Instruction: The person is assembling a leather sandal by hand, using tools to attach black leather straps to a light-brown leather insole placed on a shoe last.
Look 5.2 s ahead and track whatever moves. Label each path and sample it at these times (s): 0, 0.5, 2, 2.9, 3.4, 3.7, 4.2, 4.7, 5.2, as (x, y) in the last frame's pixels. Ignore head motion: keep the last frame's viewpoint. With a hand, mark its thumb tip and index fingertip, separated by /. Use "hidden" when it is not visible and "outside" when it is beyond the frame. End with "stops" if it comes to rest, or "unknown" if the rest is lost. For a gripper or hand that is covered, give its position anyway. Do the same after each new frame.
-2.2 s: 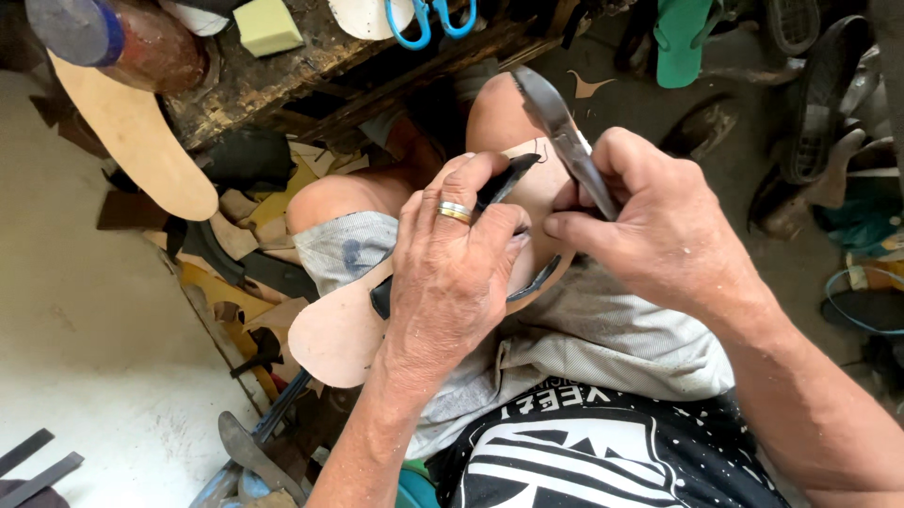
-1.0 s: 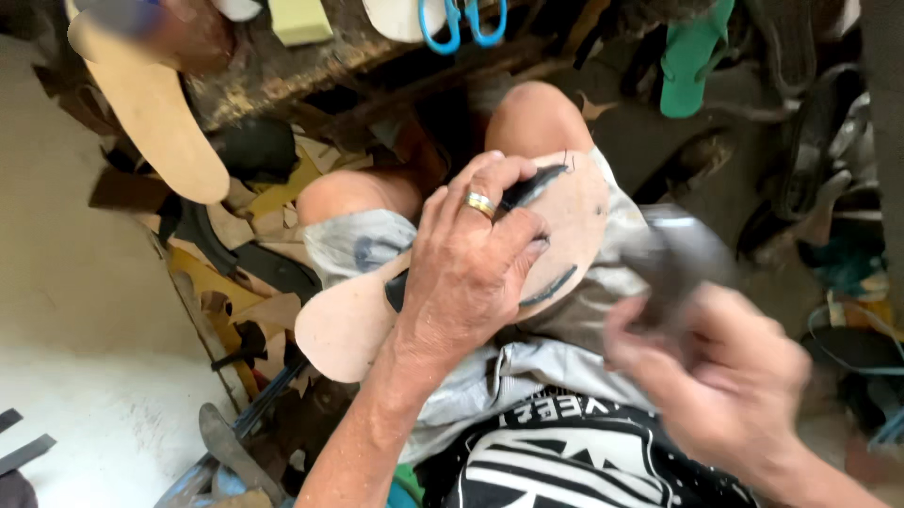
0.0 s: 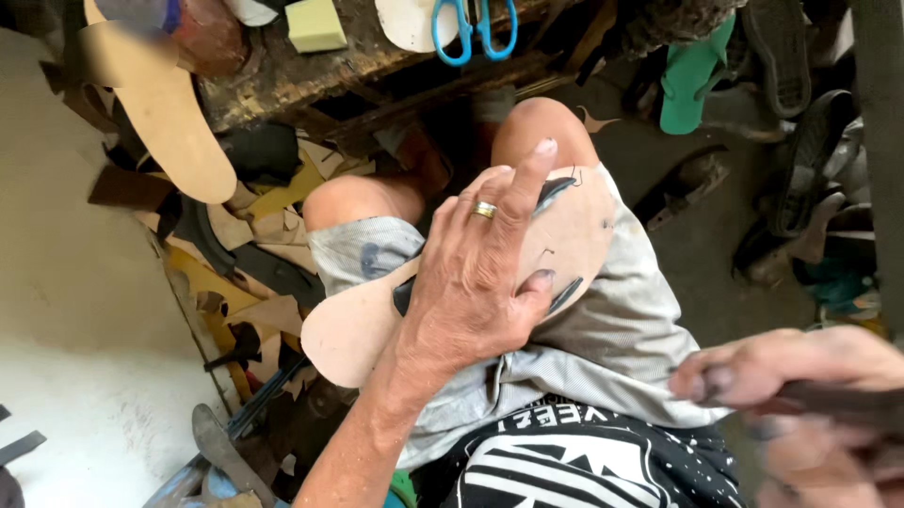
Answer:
tan insole with black straps on a shoe last: (466, 277) (465, 277) (476, 267) (470, 281) (467, 282) (463, 282) (483, 263) (490, 257) (541, 278)
metal lasting pliers: (833, 402) (801, 409) (628, 270) (577, 275) (531, 320) (528, 313) (523, 298) (525, 299) (592, 343)
left hand: (530, 281)/(541, 156) (529, 278)/(545, 154) (539, 269)/(506, 187) (429, 316)/(413, 252) (434, 300)/(420, 255) (441, 301)/(423, 260) (458, 237)/(447, 238) (456, 230)/(450, 237) (527, 277)/(497, 227)
right hand: (710, 374)/(677, 370) (672, 390)/(668, 366) (595, 312)/(633, 331) (563, 323)/(606, 330) (524, 369)/(515, 370) (522, 360)/(536, 384) (507, 337)/(557, 352) (508, 335)/(525, 337) (592, 380)/(651, 379)

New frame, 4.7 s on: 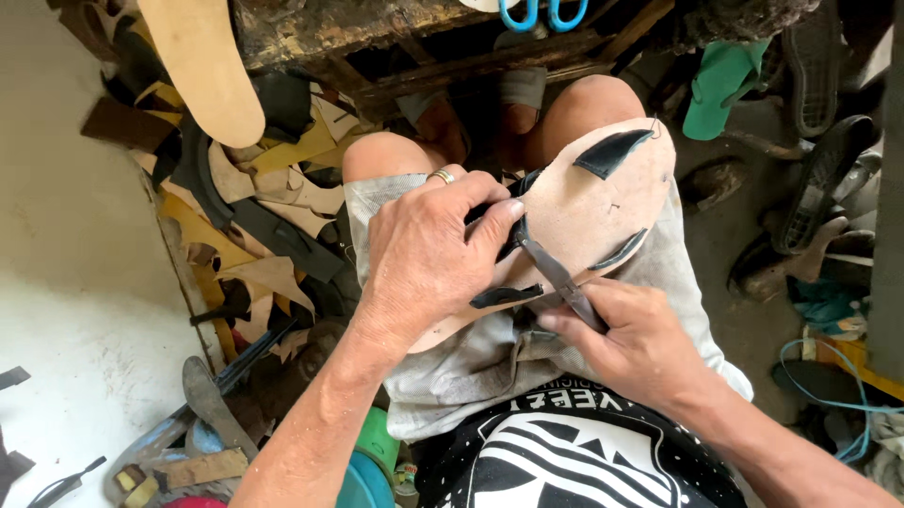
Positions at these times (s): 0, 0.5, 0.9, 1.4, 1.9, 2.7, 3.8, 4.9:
tan insole with black straps on a shoe last: (544, 237) (592, 265) (575, 269) (560, 264) (571, 266) (605, 279) (600, 279) (577, 278)
metal lasting pliers: (565, 285) (623, 337) (580, 333) (578, 361) (621, 357) (683, 375) (635, 370) (591, 377)
left hand: (515, 205)/(502, 212) (587, 261)/(544, 209) (641, 212)/(586, 97) (584, 205)/(579, 141) (633, 220)/(607, 132) (557, 370)/(541, 247) (555, 369)/(537, 263) (561, 190)/(526, 135)
right hand: (545, 319)/(560, 324) (621, 374)/(680, 378) (577, 374)/(616, 395) (581, 408)/(615, 409) (631, 395)/(682, 394) (679, 407)/(682, 397) (638, 394)/(660, 387) (599, 420)/(627, 427)

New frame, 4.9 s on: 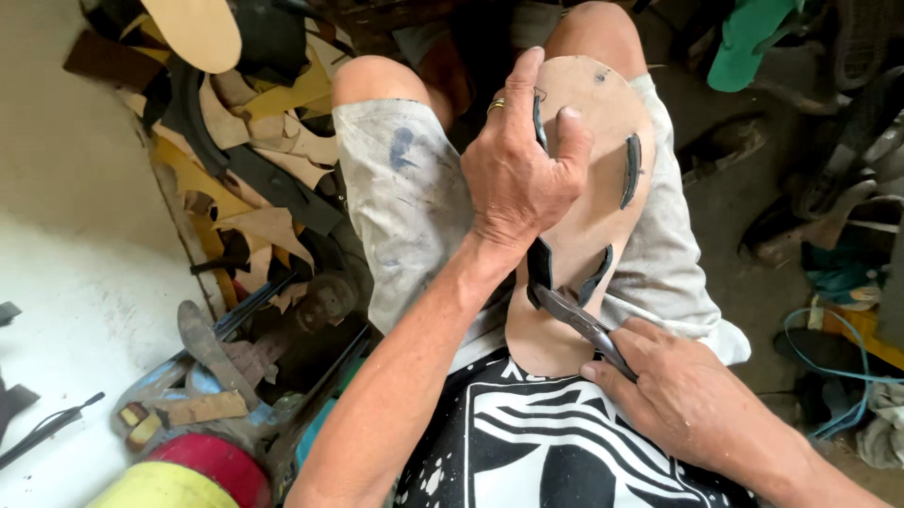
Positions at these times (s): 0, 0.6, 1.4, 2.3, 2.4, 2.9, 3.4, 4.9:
tan insole with black straps on a shoe last: (579, 219) (573, 226) (619, 220) (607, 217) (606, 217) (600, 214) (586, 207) (568, 151)
metal lasting pliers: (588, 327) (608, 332) (684, 328) (707, 302) (691, 291) (648, 273) (629, 267) (587, 231)
left hand: (567, 119)/(531, 52) (568, 127)/(519, 59) (609, 260)/(579, 156) (586, 267)/(550, 156) (583, 265)/(550, 154) (561, 257)/(543, 159) (543, 256)/(544, 158) (522, 224)/(492, 126)
right hand: (592, 370)/(620, 378) (605, 374)/(632, 388) (704, 382)/(696, 398) (719, 343)/(709, 309) (707, 334)/(700, 297) (667, 311)/(685, 296) (642, 302)/(663, 295) (580, 284)/(657, 305)

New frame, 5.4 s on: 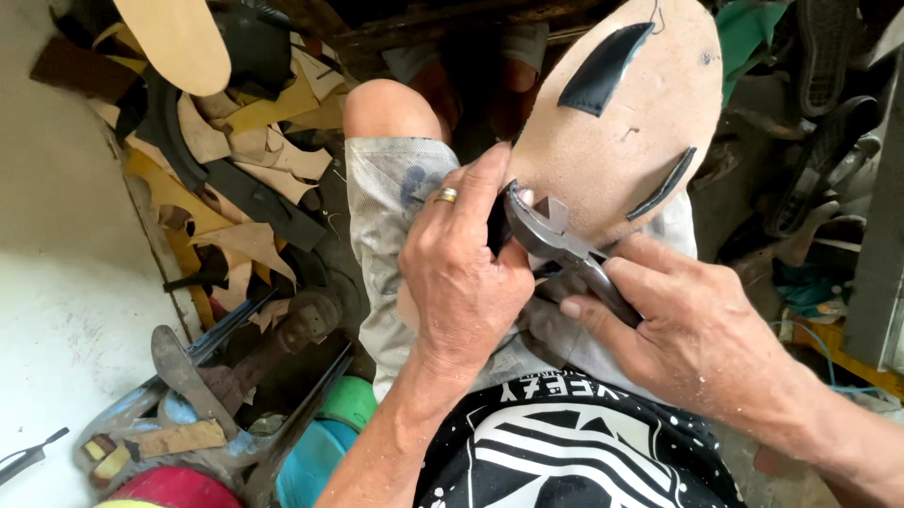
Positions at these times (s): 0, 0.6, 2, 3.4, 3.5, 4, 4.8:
tan insole with black straps on a shoe last: (572, 169) (582, 174) (559, 221) (541, 186) (530, 196) (533, 176) (526, 183)
metal lasting pliers: (576, 257) (591, 262) (608, 316) (762, 164) (745, 166) (739, 138) (721, 129)
left hand: (518, 193)/(504, 149) (533, 220)/(509, 155) (520, 271)/(506, 284) (484, 252)/(488, 228) (500, 296)/(511, 285) (508, 243)/(489, 195) (489, 183)/(467, 99)
right hand: (571, 304)/(633, 316) (584, 309)/(644, 312) (616, 353)/(650, 365) (677, 211)/(683, 226) (663, 221)/(669, 231) (666, 192)/(664, 207) (651, 197)/(664, 200)

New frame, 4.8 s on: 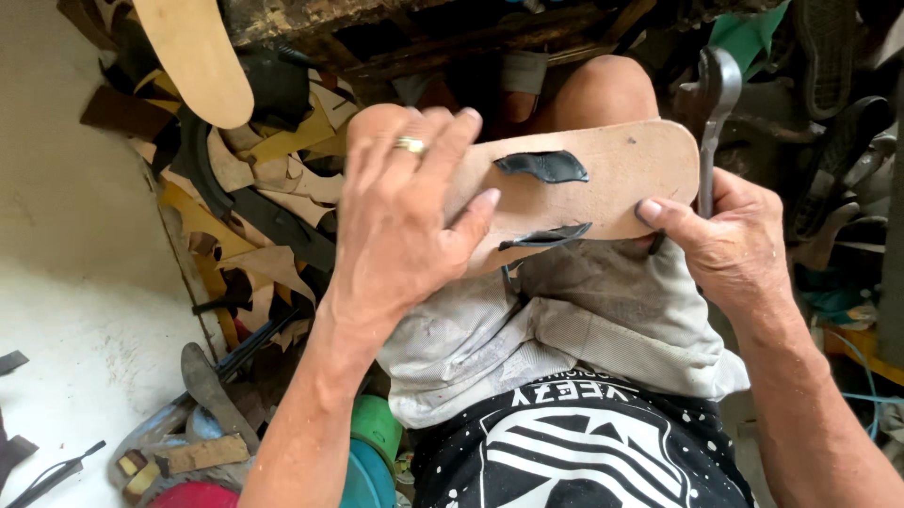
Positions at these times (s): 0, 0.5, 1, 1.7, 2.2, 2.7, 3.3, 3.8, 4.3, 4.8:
tan insole with black straps on a shoe last: (525, 192) (526, 229) (519, 235) (511, 216) (501, 202) (517, 222) (521, 225) (519, 231) (511, 218) (500, 198)
metal lasting pliers: (709, 134) (659, 322) (582, 303) (569, 260) (562, 255) (566, 275) (626, 298) (617, 277) (593, 254) (560, 252)
left hand: (489, 192)/(466, 118) (496, 234)/(499, 199) (494, 243)/(495, 208) (488, 210)/(476, 192) (476, 190)/(467, 186) (505, 218)/(503, 186) (528, 205)/(489, 197) (531, 227)/(495, 200) (528, 202)/(473, 186) (487, 192)/(449, 172)
right hand: (647, 202)/(661, 204) (652, 374)/(619, 365) (573, 349)/(561, 351) (555, 297)/(604, 312) (543, 290)/(580, 299) (550, 293)/(584, 312) (617, 343)/(592, 335) (606, 323)/(636, 350) (578, 292)/(620, 319) (558, 272)/(574, 288)

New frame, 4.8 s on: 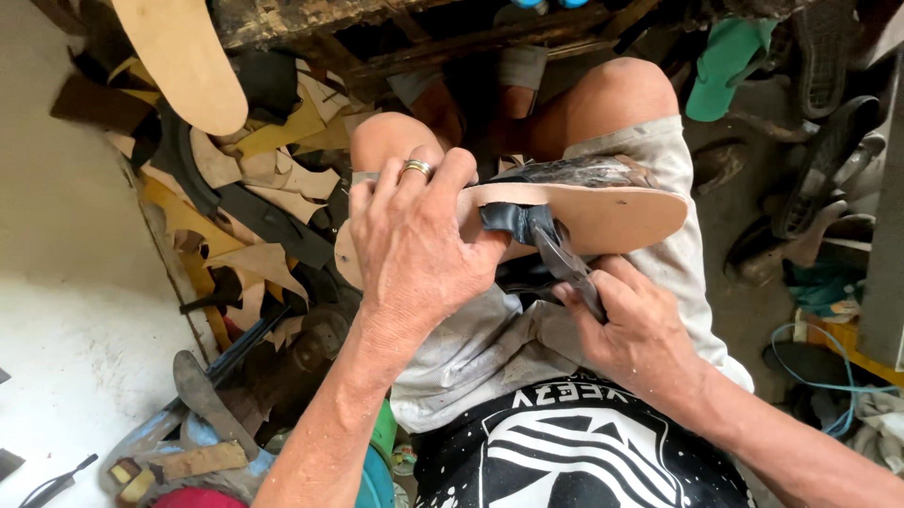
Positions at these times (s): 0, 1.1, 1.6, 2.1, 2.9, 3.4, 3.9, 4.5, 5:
tan insole with black straps on a shoe last: (514, 220) (547, 269) (547, 269) (550, 265) (541, 263) (537, 262) (541, 266) (571, 272) (602, 308)
metal lasting pliers: (571, 268) (636, 334) (635, 340) (637, 333) (628, 312) (593, 330) (618, 307) (649, 301) (661, 298)
left hand: (500, 214)/(461, 193) (545, 335)/(561, 248) (596, 316)/(583, 251) (595, 290)/(595, 253) (485, 289)/(481, 247) (492, 269)/(497, 253) (496, 261)/(494, 251) (513, 277)/(515, 278) (548, 329)/(535, 335)
right hand: (568, 289)/(584, 305) (629, 373)/(667, 394) (625, 375)/(666, 393) (629, 376)/(685, 388) (625, 358)/(655, 384) (595, 386)/(590, 385) (617, 348)/(672, 360) (657, 345)/(682, 345) (694, 337)/(707, 302)

